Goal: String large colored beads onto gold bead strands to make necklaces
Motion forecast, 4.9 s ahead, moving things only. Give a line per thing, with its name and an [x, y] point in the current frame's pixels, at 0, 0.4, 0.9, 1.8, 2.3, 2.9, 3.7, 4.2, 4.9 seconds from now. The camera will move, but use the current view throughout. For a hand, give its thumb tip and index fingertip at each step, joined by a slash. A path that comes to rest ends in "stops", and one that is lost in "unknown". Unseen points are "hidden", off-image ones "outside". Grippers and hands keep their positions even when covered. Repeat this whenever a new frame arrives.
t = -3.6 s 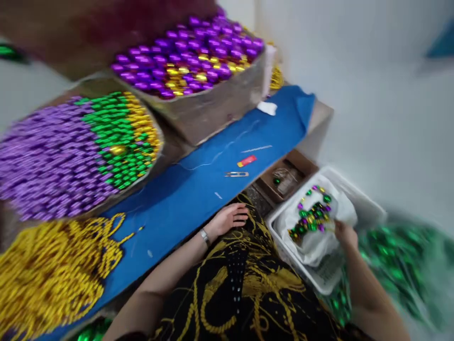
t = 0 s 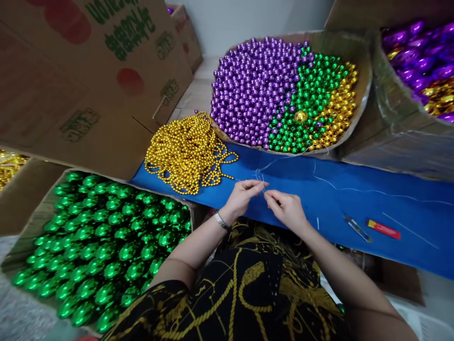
short gold bead strand: [227, 176] [227, 176] [227, 176] [227, 176] [227, 176] [227, 176] [235, 188] [241, 182] [274, 213]
white thread: [262, 180] [269, 179] [278, 186] [274, 189] [271, 185] [287, 188] [333, 188] [292, 187] [317, 190]
left hand: [266, 185]/[265, 186] [275, 191]/[271, 196] [272, 189]/[269, 190] [274, 193]/[271, 196] [274, 190]/[271, 192] [277, 190]/[275, 195] [280, 197]/[278, 196] [290, 196]/[287, 199] [236, 207]/[239, 205]
right hand: [266, 195]/[262, 198] [276, 195]/[269, 185] [289, 185]/[282, 190] [278, 192]/[274, 193] [277, 194]/[273, 187] [303, 174]/[300, 180] [419, 172]/[414, 178] [290, 198]/[285, 188] [323, 223]/[320, 225]

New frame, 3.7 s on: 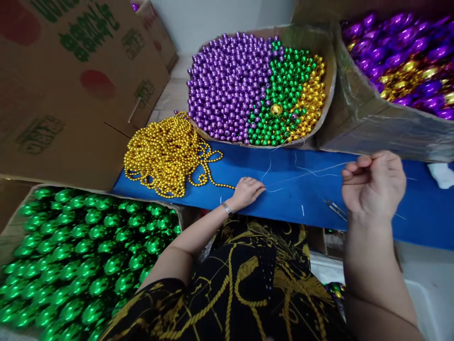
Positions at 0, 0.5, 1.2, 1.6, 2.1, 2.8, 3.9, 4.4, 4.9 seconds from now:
short gold bead strand: [222, 186] [226, 179] [264, 204] [265, 205] [262, 204] [261, 205] [266, 190] [263, 191] [276, 190]
white thread: [309, 174] [272, 178] [266, 168] stops
left hand: [265, 189]/[263, 188] [273, 187]/[272, 191] [223, 204]/[227, 202] [220, 202]/[221, 201] [219, 202]/[221, 201] [218, 202]/[221, 202] [230, 192]/[231, 193] stops
right hand: [377, 151]/[374, 157] [273, 189]/[269, 180] [306, 209]/[305, 211] [306, 210]/[306, 212] [304, 210]/[307, 212] [304, 209]/[304, 212] [299, 194]/[297, 188] [316, 192]/[314, 184] [284, 193]/[281, 189]

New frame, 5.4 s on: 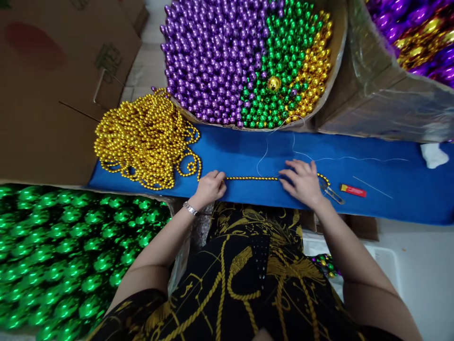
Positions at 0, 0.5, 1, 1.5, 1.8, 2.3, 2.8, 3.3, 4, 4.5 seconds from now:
short gold bead strand: [270, 179] [274, 177] [282, 176] [283, 177] [289, 177] [301, 177] [335, 168] [355, 177] stops
white thread: [264, 159] [264, 159] [264, 159] [264, 159] [264, 159] [264, 159] [283, 166] [285, 172] [280, 169] [266, 169]
metal thread snips: [333, 195] [333, 195] [333, 195] [333, 195] [333, 195] [333, 195] [333, 195] [329, 191] [326, 190] [287, 170]
left hand: [222, 181]/[223, 182] [222, 181]/[223, 182] [221, 182]/[223, 181] [221, 181]/[223, 181] [221, 181]/[224, 180] [231, 174]/[231, 178] [219, 170]/[217, 172] stops
right hand: [283, 179]/[281, 173] [277, 178]/[275, 176] [250, 180]/[247, 173] [253, 179]/[251, 176] [257, 178]/[256, 175] [239, 180]/[234, 170] [351, 158]/[350, 162] [333, 198]/[326, 190] [331, 198]/[328, 191] [284, 174]/[287, 168]

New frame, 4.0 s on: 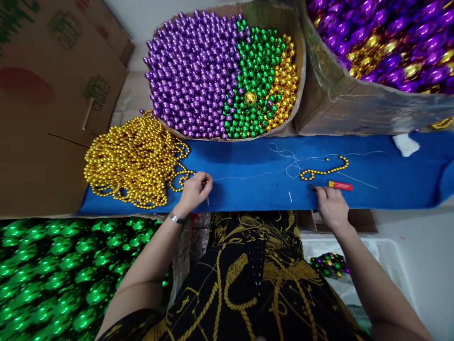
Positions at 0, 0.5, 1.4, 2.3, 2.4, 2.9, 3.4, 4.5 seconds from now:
white thread: [262, 174] [248, 175] [291, 160] [334, 160] [359, 146] [382, 177] [352, 179] [336, 174]
metal thread snips: [315, 189] [275, 173] [317, 161] [362, 154] [392, 144] outside [449, 211] [374, 193]
left hand: [211, 180]/[210, 183] [211, 180]/[210, 183] [218, 170]/[213, 170] [323, 172]/[324, 169] [352, 164]/[354, 155] [309, 161]/[304, 165] [297, 154]/[291, 158] [305, 159]/[295, 161]
right hand: [321, 195]/[317, 189] [273, 177]/[276, 171] [318, 162]/[318, 161] [346, 149]/[339, 153] [370, 144]/[359, 149] outside [438, 198]/[430, 201] [364, 192]/[366, 189]

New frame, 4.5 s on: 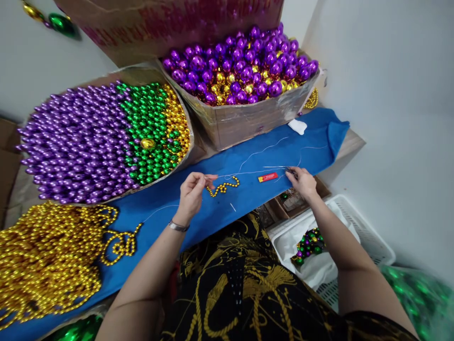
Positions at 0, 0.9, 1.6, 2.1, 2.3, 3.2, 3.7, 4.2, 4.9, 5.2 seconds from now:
white thread: [252, 172] [282, 168] [272, 172] [272, 172] [266, 172] [229, 178] [229, 181] [220, 182] [208, 192] [207, 198]
metal thread snips: [292, 171] [292, 168] [278, 174] [278, 174] [294, 167] [309, 167] [332, 198] [270, 187] [260, 188] [260, 188]
long beading needle: [275, 167] [275, 167] [275, 167] [275, 167] [275, 167] [275, 167] [275, 167] [275, 167] [267, 148] [241, 170]
left hand: [205, 178]/[205, 181] [278, 172]/[280, 169] [269, 175]/[269, 178] [268, 174]/[269, 178] [263, 175]/[264, 179] [242, 194]/[241, 197] [231, 195]/[231, 196] [219, 198]/[220, 198] [207, 198]/[208, 197] [203, 202]/[207, 200]
right hand: [287, 174]/[289, 170] [287, 168]/[289, 168] [278, 178]/[279, 173] [279, 176]/[278, 173] [289, 170]/[291, 164] [305, 167]/[304, 163] [333, 186]/[331, 187] [271, 188]/[266, 180] [268, 173]/[266, 161] [230, 193]/[223, 185]

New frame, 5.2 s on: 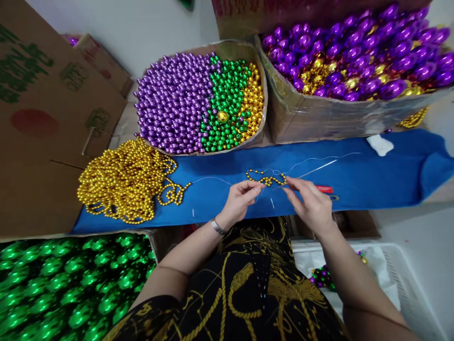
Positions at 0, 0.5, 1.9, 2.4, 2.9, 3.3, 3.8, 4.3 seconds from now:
white thread: [265, 185] [259, 184] [257, 187] [258, 188] [257, 187] [258, 187] [255, 177] [253, 177]
long beading needle: [314, 170] [272, 186] [261, 191] [262, 191] [261, 191] [262, 190] [264, 176] [252, 175]
left hand: [263, 187]/[263, 187] [256, 187]/[257, 187] [255, 190]/[258, 189] [255, 191]/[258, 190] [255, 191]/[258, 190] [255, 190]/[257, 189] [252, 180]/[252, 176] [250, 174]/[250, 168]
right hand: [289, 189]/[286, 179] [274, 188]/[271, 184] [264, 200]/[258, 193] [264, 200]/[259, 193] [265, 200]/[260, 193] [265, 199]/[261, 192] [258, 189]/[255, 185] [247, 181]/[248, 177]

